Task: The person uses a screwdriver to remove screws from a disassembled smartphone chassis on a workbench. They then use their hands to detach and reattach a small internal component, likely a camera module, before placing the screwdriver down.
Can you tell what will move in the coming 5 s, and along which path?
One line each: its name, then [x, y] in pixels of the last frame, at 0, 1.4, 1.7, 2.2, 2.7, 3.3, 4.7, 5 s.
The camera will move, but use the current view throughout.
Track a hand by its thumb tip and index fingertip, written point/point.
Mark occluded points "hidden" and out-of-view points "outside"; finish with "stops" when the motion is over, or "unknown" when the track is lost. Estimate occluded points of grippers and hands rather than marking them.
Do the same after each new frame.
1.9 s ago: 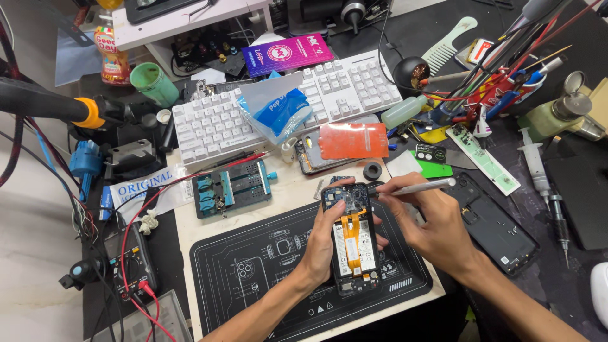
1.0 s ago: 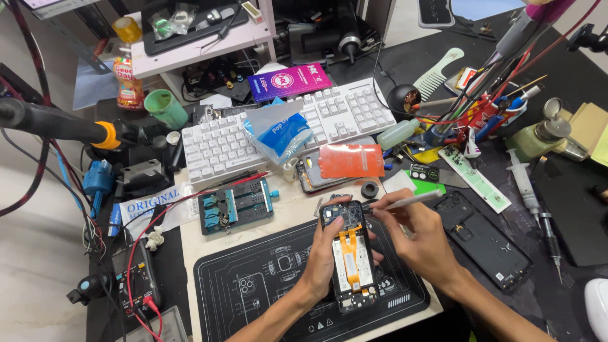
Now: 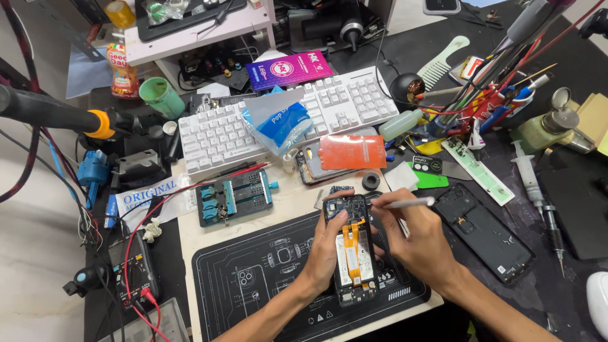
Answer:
slim silver screwdriver tool: [403, 203] [417, 189] [417, 189] [420, 193] [420, 190] [425, 170] [422, 178] [424, 172]
right hand: [378, 212]/[378, 203] [385, 203]/[385, 194] [385, 202]/[387, 193] [386, 203]/[386, 193] [386, 198]/[385, 188] [396, 186]/[394, 178] [391, 192]/[390, 183] [395, 188]/[395, 180]

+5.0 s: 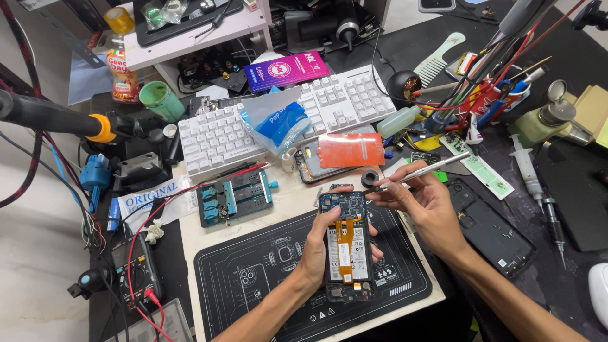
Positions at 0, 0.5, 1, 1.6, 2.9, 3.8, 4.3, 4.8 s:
opened smartphone chassis with battery and screen: [346, 247] [346, 248] [347, 248] [347, 247] [351, 249] [348, 245] [344, 241] [339, 231]
slim silver screwdriver tool: [422, 171] [423, 167] [421, 166] [422, 163] hidden [412, 212] stops
small blue phone motherboard: [344, 204] [344, 205] [346, 204] [348, 200] [354, 211] [452, 196] stops
left hand: [334, 207]/[352, 189] [336, 206]/[354, 189] [315, 197]/[355, 188] [321, 198]/[357, 187] [328, 200]/[363, 191] [324, 198]/[360, 189] [318, 195]/[351, 183] [301, 193]/[332, 176]
right hand: [393, 187]/[393, 179] [398, 183]/[396, 178] [410, 174]/[402, 170] [409, 173]/[401, 170] [374, 217]/[373, 202] [462, 177]/[456, 175] [437, 179]/[433, 174] [372, 224]/[362, 210]

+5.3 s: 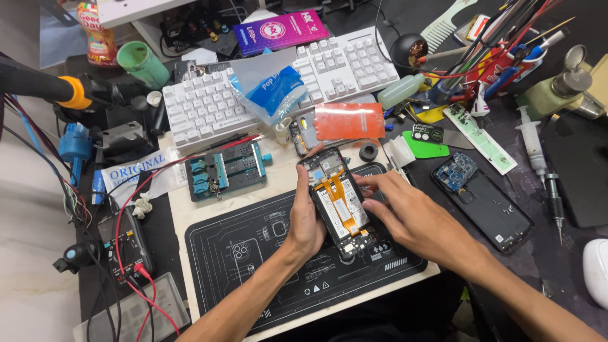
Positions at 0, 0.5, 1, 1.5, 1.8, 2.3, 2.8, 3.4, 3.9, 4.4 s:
opened smartphone chassis with battery and screen: [338, 202] [348, 192] [353, 187] [361, 192] [384, 177] [466, 183] [586, 149] [483, 160] [476, 165] [477, 171]
left hand: [296, 166]/[325, 143] [301, 174]/[314, 138] [340, 179]/[315, 135] [341, 181]/[318, 142] [326, 177]/[328, 143] [365, 201]/[375, 178] [382, 198]/[396, 181] [398, 203]/[412, 195] [397, 202]/[410, 195] [380, 171]/[397, 163]
right hand: [366, 207]/[361, 180] [357, 241]/[358, 174] [380, 215]/[364, 179] [377, 192]/[369, 176] [399, 168]/[387, 164] [473, 172]/[432, 170] [573, 164]/[537, 124] [458, 178]/[493, 129] [455, 185]/[489, 141] [457, 172]/[469, 141]

